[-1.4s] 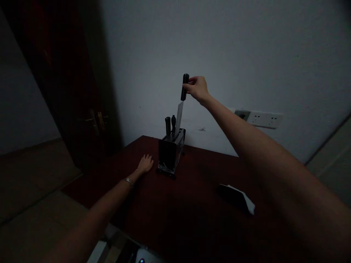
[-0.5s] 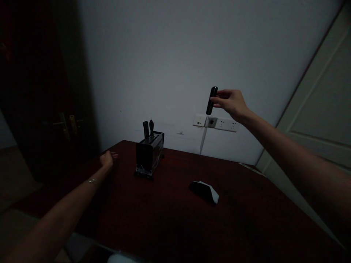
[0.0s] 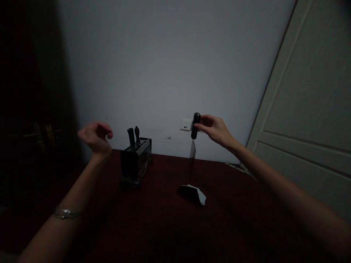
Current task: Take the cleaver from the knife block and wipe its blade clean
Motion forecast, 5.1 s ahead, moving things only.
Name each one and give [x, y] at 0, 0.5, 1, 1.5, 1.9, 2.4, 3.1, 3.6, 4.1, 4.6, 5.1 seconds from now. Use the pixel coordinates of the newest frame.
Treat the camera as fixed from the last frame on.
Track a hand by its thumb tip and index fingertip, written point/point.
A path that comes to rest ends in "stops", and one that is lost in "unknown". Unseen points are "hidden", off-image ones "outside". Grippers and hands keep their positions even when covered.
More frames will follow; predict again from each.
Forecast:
steel cleaver with black handle: [193, 148] [195, 157] [188, 161] [190, 155] [185, 152] [185, 153] [187, 154] [197, 158] [198, 166] [194, 171] [192, 173]
black and white cloth: [192, 194] [192, 194] [192, 194] [192, 194] [192, 194] [192, 194] [192, 194] [192, 194] [192, 187] [173, 149] [191, 169]
left hand: [96, 126]/[107, 131] [183, 150]/[191, 164] [188, 156]/[193, 164] [191, 162]/[191, 166] [189, 161]/[191, 170] [192, 170]/[192, 175] [194, 179]/[195, 178] [187, 188]/[186, 194] [194, 201]/[199, 194] [172, 153]/[174, 150] [192, 171]/[195, 171]
right hand: [194, 125]/[195, 120] [197, 148]/[196, 140] [191, 170]/[184, 162] [190, 176]/[185, 175] [197, 167]/[197, 162] [192, 163]/[182, 174] [194, 165]/[186, 178] [205, 168]/[204, 183] [207, 177]/[206, 192] [202, 181]/[202, 194] [199, 182]/[197, 196]

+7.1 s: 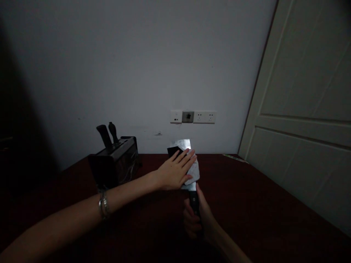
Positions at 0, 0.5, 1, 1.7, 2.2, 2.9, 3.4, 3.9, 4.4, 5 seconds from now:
steel cleaver with black handle: [185, 175] [182, 178] [180, 182] [177, 181] [180, 178] [182, 177] stops
black and white cloth: [185, 165] [181, 161] [177, 161] [176, 156] [177, 157] [179, 159] [177, 159] [177, 155] [176, 159] [179, 166]
left hand: [191, 174]/[195, 155] [186, 171]/[191, 153] [183, 171]/[187, 152] [184, 165]/[186, 147] [185, 166]/[185, 147] [186, 170]/[187, 149] [185, 171]/[187, 150] [185, 167]/[187, 146] [183, 172]/[186, 151] unknown
right hand: [194, 188]/[192, 214] [192, 190]/[191, 216] [191, 191]/[189, 220] [189, 192]/[187, 222] [192, 191]/[188, 219] [194, 188]/[190, 216] stops

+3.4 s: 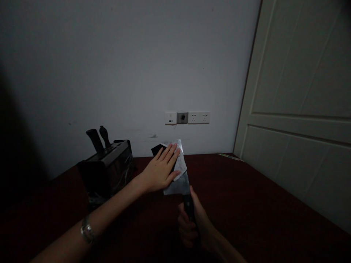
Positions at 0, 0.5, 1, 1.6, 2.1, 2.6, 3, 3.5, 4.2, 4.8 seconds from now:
black and white cloth: [172, 161] [172, 156] [171, 161] [174, 167] [177, 173] [179, 171] [179, 170] [173, 169] [166, 155] [177, 166]

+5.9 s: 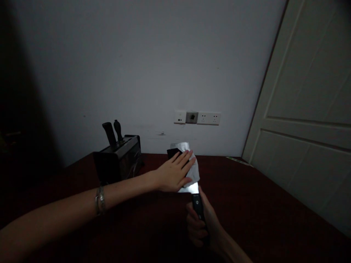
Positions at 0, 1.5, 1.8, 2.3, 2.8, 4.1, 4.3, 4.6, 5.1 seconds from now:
black and white cloth: [185, 166] [185, 170] [185, 164] [184, 156] [183, 161] [183, 168] [183, 167] [180, 160] [177, 155]
right hand: [197, 191]/[197, 217] [197, 188]/[197, 217] [196, 189]/[196, 218] [195, 190]/[197, 217] [195, 191]/[195, 220] [199, 186]/[201, 213] stops

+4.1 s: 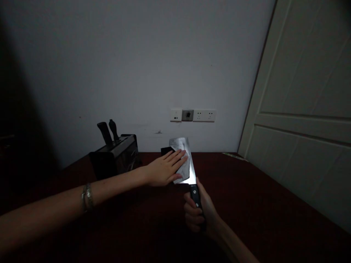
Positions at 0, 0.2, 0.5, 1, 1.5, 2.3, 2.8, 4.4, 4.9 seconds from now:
steel cleaver with black handle: [184, 169] [184, 170] [184, 170] [184, 169] [188, 164] [186, 166] [183, 169] [178, 164] [171, 164]
black and white cloth: [178, 164] [178, 163] [174, 156] [172, 152] [159, 143] [178, 198] [178, 201] [170, 232] [170, 232]
left hand: [182, 177]/[188, 158] [182, 177]/[188, 157] [178, 172]/[185, 153] [175, 162]/[181, 147] [160, 141]/[163, 139] [183, 190]/[189, 187] [176, 191]/[184, 185] [168, 177]/[177, 182] unknown
right hand: [195, 181]/[196, 206] [195, 181]/[196, 206] [196, 180]/[196, 207] [196, 180]/[198, 206] [200, 177]/[201, 203] [198, 178]/[198, 204] [195, 180]/[194, 205] [183, 170]/[169, 181] [174, 176]/[164, 185]

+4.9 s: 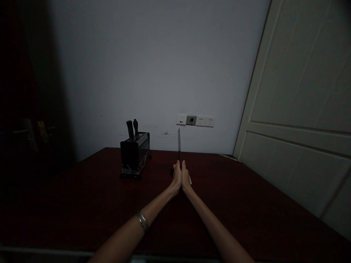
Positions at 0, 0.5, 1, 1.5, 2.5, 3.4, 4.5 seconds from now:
black and white cloth: [185, 177] [185, 177] [181, 177] [179, 178] [188, 177] [171, 159] [173, 146]
right hand: [182, 161]/[174, 169] [186, 160]/[175, 166] [180, 177]/[187, 173] [181, 175]/[182, 173] [187, 172]/[189, 169] [176, 164]/[167, 156] [173, 152]/[168, 145]

